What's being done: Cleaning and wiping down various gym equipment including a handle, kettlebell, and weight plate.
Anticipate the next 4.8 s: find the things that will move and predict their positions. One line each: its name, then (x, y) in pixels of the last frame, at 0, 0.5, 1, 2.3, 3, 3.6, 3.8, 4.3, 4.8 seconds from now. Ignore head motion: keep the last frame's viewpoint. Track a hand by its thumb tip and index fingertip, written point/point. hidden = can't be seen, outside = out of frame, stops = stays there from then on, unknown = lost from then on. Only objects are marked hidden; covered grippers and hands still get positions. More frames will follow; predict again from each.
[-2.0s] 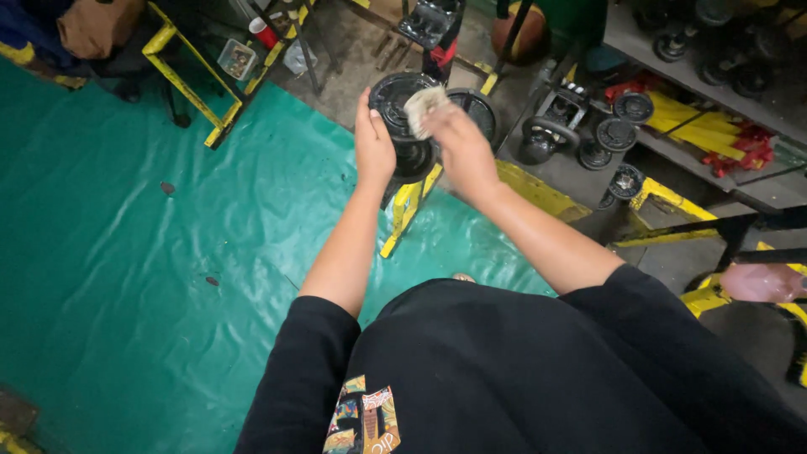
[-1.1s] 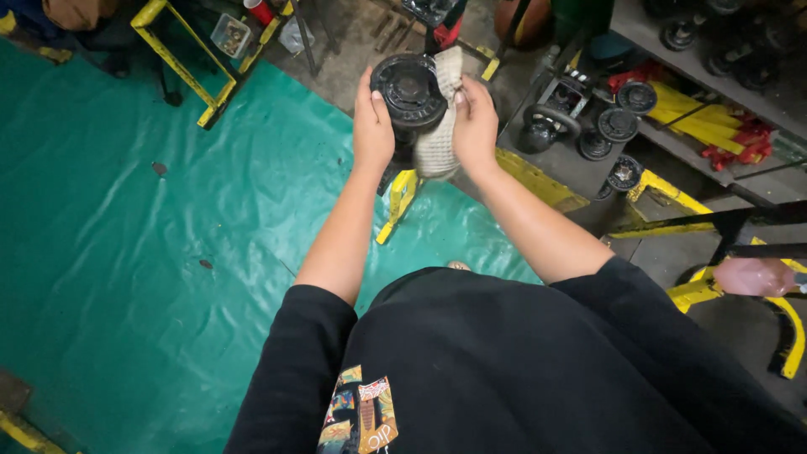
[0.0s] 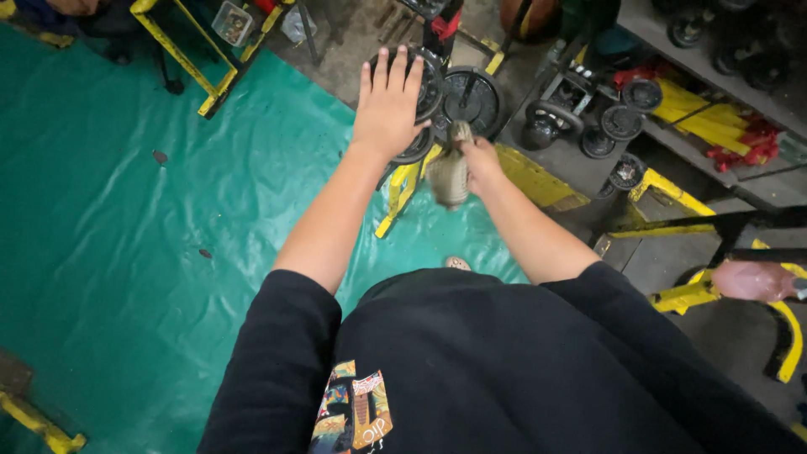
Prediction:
black plate dumbbell: (409, 101) (396, 116) (404, 121) (391, 131) (382, 117) (384, 112) (382, 114) (388, 111) (389, 113)
beige cleaning cloth: (450, 170) (417, 186) (416, 197) (423, 98) (394, 82) (385, 65) (385, 89) (380, 54) (373, 60)
left hand: (425, 125)/(416, 56) (417, 142)/(405, 80) (418, 151)/(411, 85) (372, 135)/(364, 135) (359, 68)/(357, 45) (349, 80)/(345, 53) (346, 79)/(341, 54) (353, 80)/(347, 56) (351, 77)/(349, 58)
right hand: (456, 136)/(455, 130) (414, 142)/(412, 137) (413, 158)/(416, 145) (398, 125)/(394, 119) (380, 125)/(385, 106) (401, 78)/(393, 65) (392, 123)/(379, 104) (396, 59)/(389, 45) (382, 84)/(364, 46)

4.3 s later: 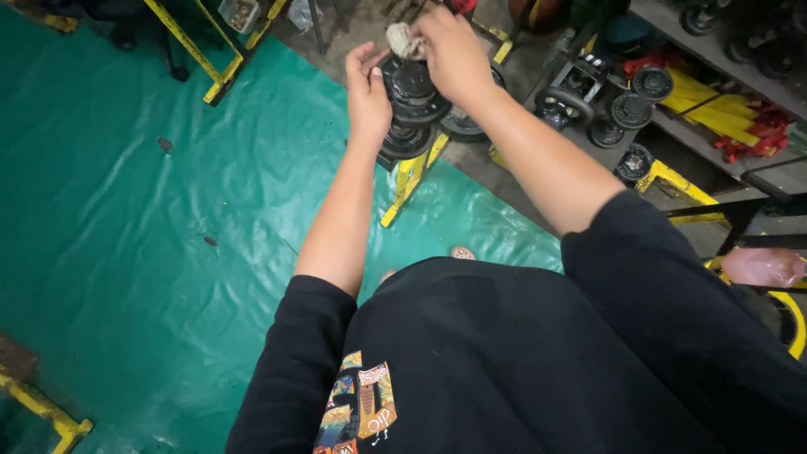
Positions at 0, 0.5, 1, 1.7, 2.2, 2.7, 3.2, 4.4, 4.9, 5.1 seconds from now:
black plate dumbbell: (410, 101) (411, 103) (406, 105) (410, 99) (425, 94) (425, 93) (420, 93) (435, 105) (456, 132) (501, 180)
beige cleaning cloth: (406, 40) (401, 47) (402, 52) (444, 76) (455, 83) (459, 150) (428, 6) (470, 57) stops
left hand: (375, 70)/(369, 45) (373, 67)/(371, 47) (372, 71)/(370, 47) (373, 67)/(377, 50) (454, 119)/(436, 39) (445, 137)/(434, 52) (437, 136)/(434, 60) (441, 140)/(450, 69) (459, 169)/(488, 108) (493, 220)/(539, 167)
right hand: (422, 46)/(414, 32) (409, 72)/(391, 33) (414, 89)/(394, 77) (455, 110)/(433, 91) (452, 78)/(455, 62) (470, 92)/(469, 93) (440, 46)/(431, 14) (451, 139)/(452, 142) (474, 140)/(451, 138) (508, 185)/(489, 175)

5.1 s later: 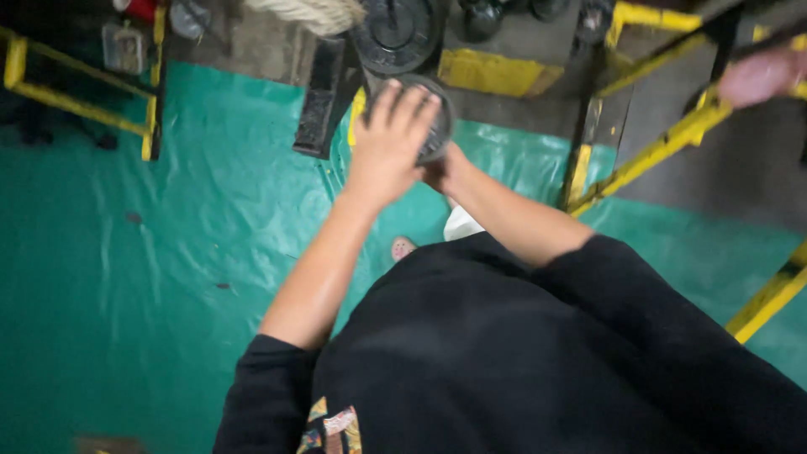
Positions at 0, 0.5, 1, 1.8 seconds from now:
black plate dumbbell: (410, 125) (506, 214) (527, 201) (578, 77)
left hand: (420, 172)/(432, 98) (510, 235)/(537, 195) (532, 215)/(553, 183) (582, 95)/(602, 82)
right hand: (423, 123)/(401, 122) (514, 245)/(503, 244) (548, 223)/(537, 225) (634, 67)/(589, 63)

